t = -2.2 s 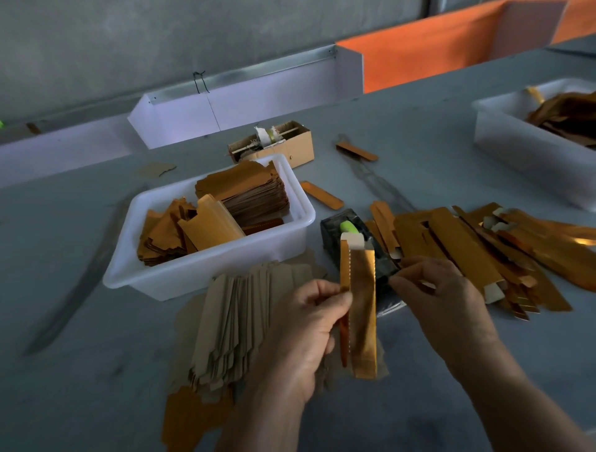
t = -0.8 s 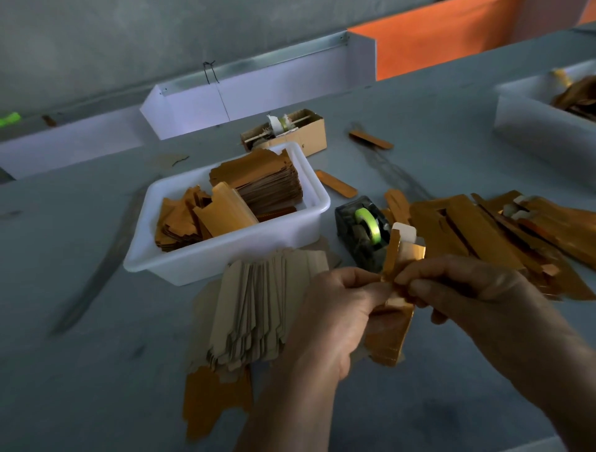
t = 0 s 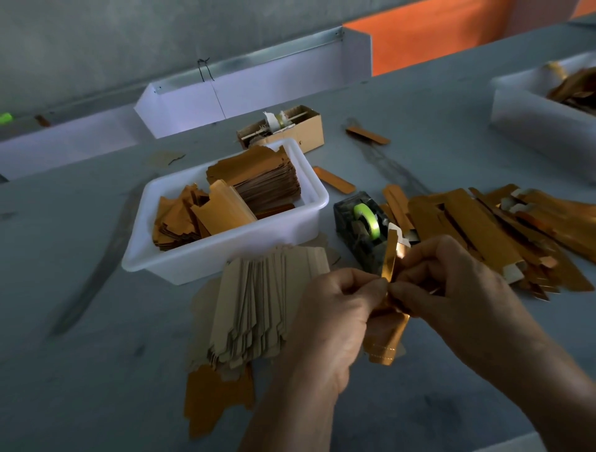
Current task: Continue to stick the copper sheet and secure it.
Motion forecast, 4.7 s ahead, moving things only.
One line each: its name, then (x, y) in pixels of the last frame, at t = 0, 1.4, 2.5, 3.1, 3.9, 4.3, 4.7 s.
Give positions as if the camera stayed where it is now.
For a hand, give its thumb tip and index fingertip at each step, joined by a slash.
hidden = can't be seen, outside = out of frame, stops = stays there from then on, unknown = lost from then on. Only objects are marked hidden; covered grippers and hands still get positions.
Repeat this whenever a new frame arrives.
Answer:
copper foil box blank: (392, 296) (459, 239) (473, 254) stops
copper foil box blank: hidden (237, 274) (344, 290) (343, 297) (376, 329) (376, 319) (384, 283)
left hand: (386, 279)/(397, 289) (240, 291)/(247, 302) (354, 291)/(330, 271) (353, 294)/(344, 285) (375, 313)/(382, 311) (367, 299)/(360, 297) (399, 364)/(380, 321)
right hand: (386, 285)/(402, 265) (461, 234)/(470, 222) (371, 307)/(349, 312) (356, 306)/(373, 298) (369, 297)/(350, 293) (374, 289)/(361, 287) (378, 273)/(363, 280)

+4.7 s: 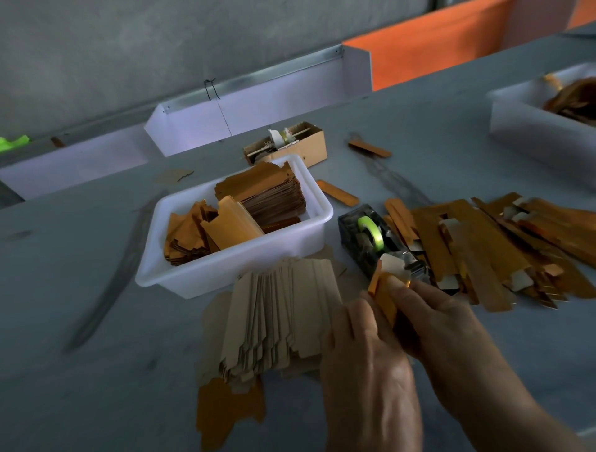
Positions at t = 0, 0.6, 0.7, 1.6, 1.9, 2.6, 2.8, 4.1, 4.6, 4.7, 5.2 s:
copper foil box blank: (389, 294) (397, 329) (395, 327) (369, 308) (366, 301) (415, 276) (413, 274) (399, 303) (392, 293) (390, 294) (386, 302)
left hand: (407, 375)/(386, 332) (388, 316)/(391, 321) (384, 309)/(392, 317) (359, 295)/(362, 300) (356, 290)/(360, 296) (404, 261)/(408, 269) (404, 258)/(407, 265) (395, 283)/(407, 292) (385, 287)/(398, 296) (382, 286)/(398, 295) (379, 296)/(380, 292)
right hand: (382, 284)/(368, 291) (387, 293)/(383, 308) (387, 289)/(376, 307) (395, 247)/(392, 249) (409, 266)/(411, 275) (410, 275)/(409, 272) (412, 274)/(414, 278) (392, 288)/(402, 265) (380, 286)/(401, 266) (374, 286)/(404, 262) (391, 298)/(373, 287)

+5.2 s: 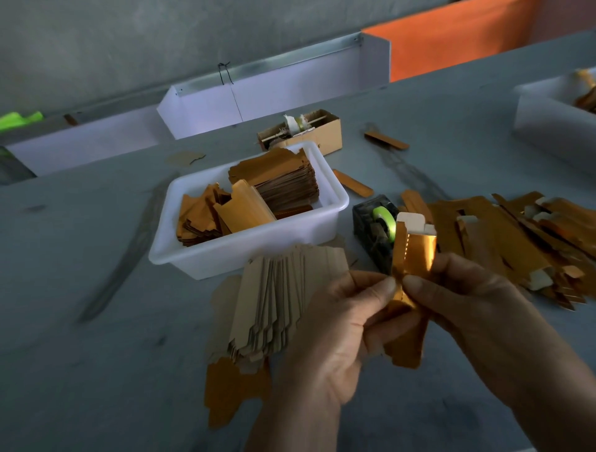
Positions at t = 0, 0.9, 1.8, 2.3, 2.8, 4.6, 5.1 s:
copper foil box blank: (411, 289) (500, 246) (515, 229) stops
copper foil box blank: hidden (258, 273) (371, 297) (368, 303) (371, 297) hidden (376, 301)
left hand: (398, 285)/(398, 282) (262, 281)/(265, 307) (373, 286)/(337, 263) (372, 291)/(359, 279) (376, 285)/(387, 291) unknown
right hand: (411, 287)/(393, 276) (502, 238)/(518, 219) (398, 301)/(373, 293) (381, 306)/(387, 294) (377, 305)/(375, 295) unknown

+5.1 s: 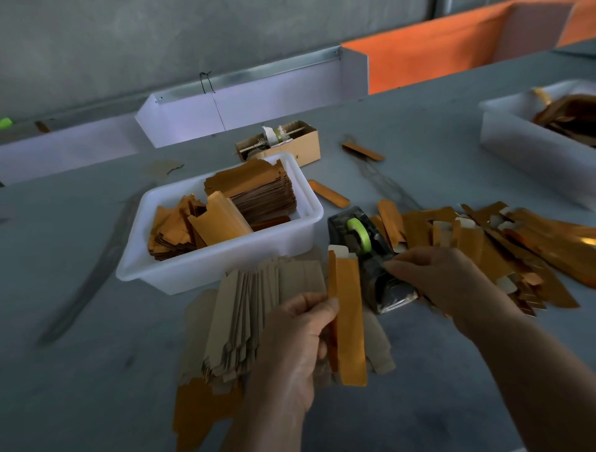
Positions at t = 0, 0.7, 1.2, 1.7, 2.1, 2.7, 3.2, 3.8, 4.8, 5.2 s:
copper foil box blank: (347, 315) (347, 311) (398, 283) (399, 286) (397, 285) (397, 289) (382, 306) (381, 305) (387, 318) (423, 289)
left hand: (337, 301)/(342, 306) (339, 297)/(343, 304) (388, 269)/(391, 275) (390, 267)/(393, 268) (389, 264)/(391, 267) (392, 276)/(394, 276) (387, 293)/(389, 290) (378, 290)/(388, 294) (373, 310)/(383, 310) (322, 289)/(326, 287)
right hand: (383, 264)/(384, 271) (396, 270)/(397, 279) (398, 282)/(399, 291) (398, 290)/(398, 292) (402, 282)/(405, 285) (429, 296)/(419, 291) (388, 297)/(391, 255) (376, 296)/(392, 276) (383, 318)/(374, 298) (415, 271)/(412, 255)

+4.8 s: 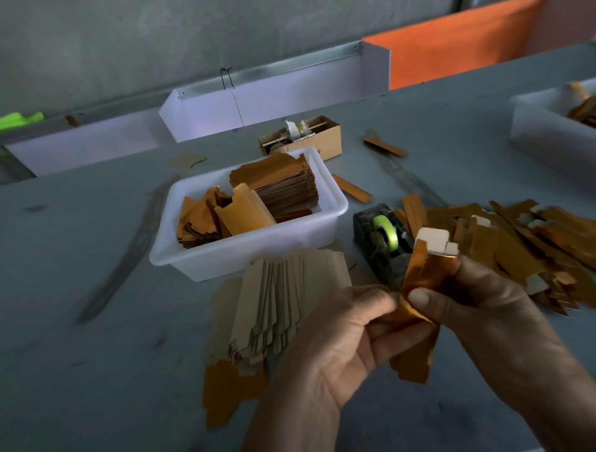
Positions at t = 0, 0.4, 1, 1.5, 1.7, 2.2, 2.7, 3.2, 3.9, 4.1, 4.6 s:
copper foil box blank: (425, 303) (457, 278) (499, 243) (506, 253) stops
copper foil box blank: hidden hidden (256, 273) (290, 265) (340, 265) (357, 299) (351, 306) (362, 309) (394, 287) (399, 284) (389, 302)
left hand: (402, 299)/(413, 299) (350, 278)/(354, 277) (243, 290)/(249, 309) (304, 281)/(290, 282) (388, 353)/(375, 325) (369, 294)/(343, 277) (356, 289)/(350, 292) (364, 287)/(379, 296) (382, 326)/(380, 302) (393, 346)/(386, 337) (381, 296)/(381, 297)
right hand: (415, 306)/(407, 286) (446, 263)/(443, 247) (484, 241)/(494, 225) (378, 289)/(369, 279) (361, 295)/(348, 293) (382, 301)/(377, 304) (364, 306)/(374, 290) (368, 302)/(371, 289) (378, 294)/(373, 285) (389, 285)/(378, 305) (412, 264)/(395, 272)

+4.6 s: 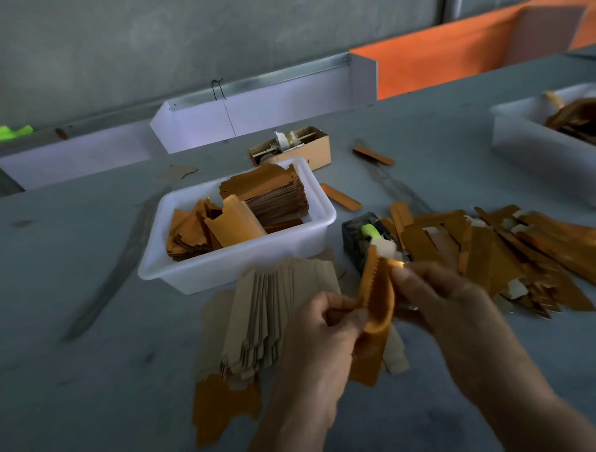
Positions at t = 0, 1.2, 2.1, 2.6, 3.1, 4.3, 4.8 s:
copper foil box blank: (375, 312) (388, 289) (404, 279) (402, 305) (398, 308) (465, 264) (473, 251)
left hand: (368, 306)/(368, 307) (383, 292)/(389, 292) (397, 274)/(401, 275) (397, 295)/(405, 291) (400, 291)/(409, 301) (266, 272)/(262, 271) (249, 306)/(250, 330)
right hand: (396, 274)/(381, 282) (410, 276)/(411, 285) (441, 279)/(439, 284) (401, 300)/(385, 289) (390, 295)/(404, 274) (450, 250)/(454, 249) (460, 250)/(461, 236)

